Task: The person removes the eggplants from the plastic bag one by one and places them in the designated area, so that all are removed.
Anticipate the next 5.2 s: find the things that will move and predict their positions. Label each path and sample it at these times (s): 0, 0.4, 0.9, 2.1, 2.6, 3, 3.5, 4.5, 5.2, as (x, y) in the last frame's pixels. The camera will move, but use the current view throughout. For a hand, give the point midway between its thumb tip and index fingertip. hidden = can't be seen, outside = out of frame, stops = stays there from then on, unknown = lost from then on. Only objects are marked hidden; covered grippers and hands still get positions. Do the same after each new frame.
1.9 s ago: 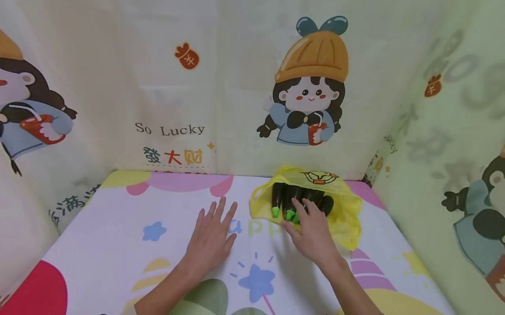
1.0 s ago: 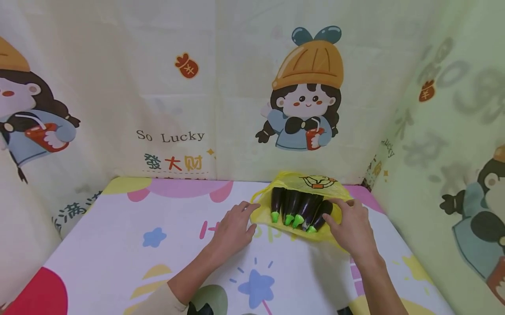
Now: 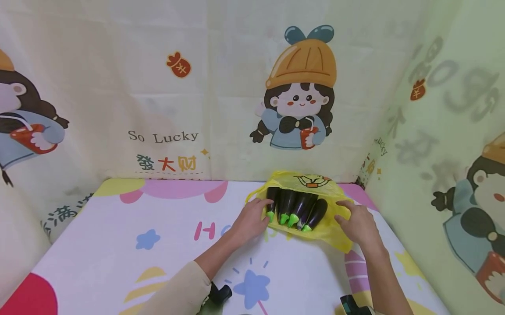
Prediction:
dark purple eggplant with green stem: (272, 201) (272, 201) (273, 201) (276, 202) (276, 202) (276, 200) (275, 205) (267, 225) (247, 230)
left hand: (271, 211) (273, 207) (276, 203) (278, 195) (278, 195) (279, 194) (280, 199) (273, 221) (253, 227)

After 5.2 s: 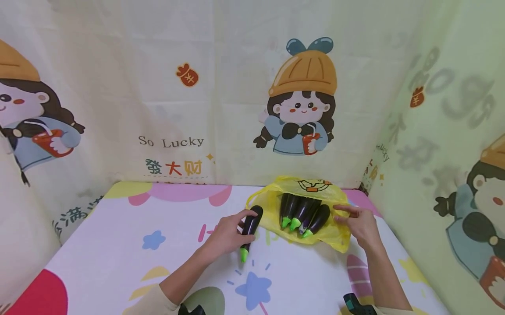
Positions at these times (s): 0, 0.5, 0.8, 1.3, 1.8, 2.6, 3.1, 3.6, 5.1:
dark purple eggplant with green stem: (249, 231) (234, 226) (226, 222) (228, 217) stops
left hand: (255, 229) (239, 223) (231, 218) (232, 214) (234, 213) (235, 209) (237, 204) (251, 209) (289, 208)

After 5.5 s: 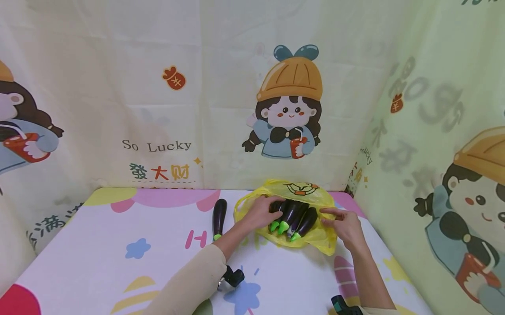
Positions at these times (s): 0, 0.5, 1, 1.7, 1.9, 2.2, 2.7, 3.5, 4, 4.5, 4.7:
dark purple eggplant with green stem: (276, 214) (278, 214) (279, 213) (277, 213) (276, 213) (274, 214) (270, 216) (267, 220) (260, 224) (248, 228) (243, 227)
left hand: (284, 208) (288, 208) (288, 208) (285, 207) (284, 207) (281, 208) (278, 213) (275, 222) (267, 225) (255, 227) (249, 227)

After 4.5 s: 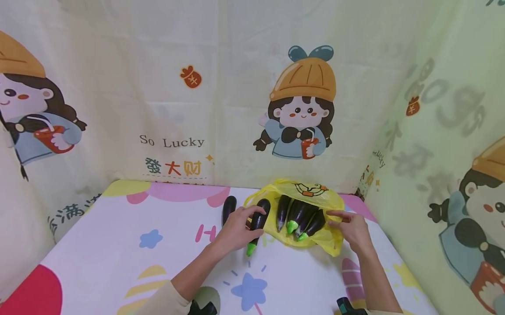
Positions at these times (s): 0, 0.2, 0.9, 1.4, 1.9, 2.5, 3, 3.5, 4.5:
dark purple eggplant with green stem: (257, 225) (252, 224) (238, 216) (231, 214) (223, 210) (216, 211) (215, 214) stops
left hand: (264, 224) (258, 224) (243, 215) (237, 211) (227, 207) (217, 207) (214, 209) stops

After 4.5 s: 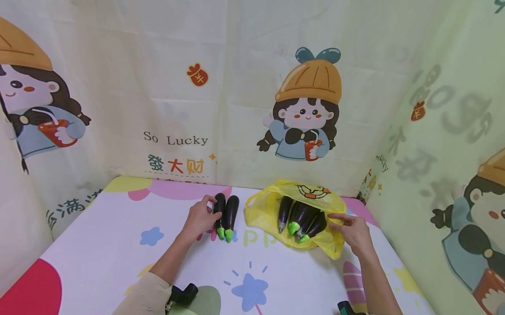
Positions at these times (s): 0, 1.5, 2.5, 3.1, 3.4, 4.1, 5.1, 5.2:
left hand: (216, 209) (263, 216) (301, 219) (310, 219) (309, 218) (307, 218) (300, 224) (298, 226)

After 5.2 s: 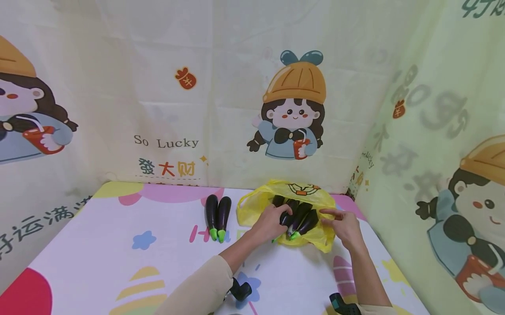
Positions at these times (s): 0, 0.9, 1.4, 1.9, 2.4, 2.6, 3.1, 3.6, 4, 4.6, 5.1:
dark purple eggplant with green stem: (283, 220) (273, 229) (266, 232) (257, 231) (247, 226) (242, 222) (233, 216) (223, 211) (216, 207) (203, 204) (199, 210)
left hand: (289, 224) (279, 232) (273, 235) (262, 236) (250, 230) (246, 227) (236, 220) (226, 212) (217, 208) (203, 205) (197, 210)

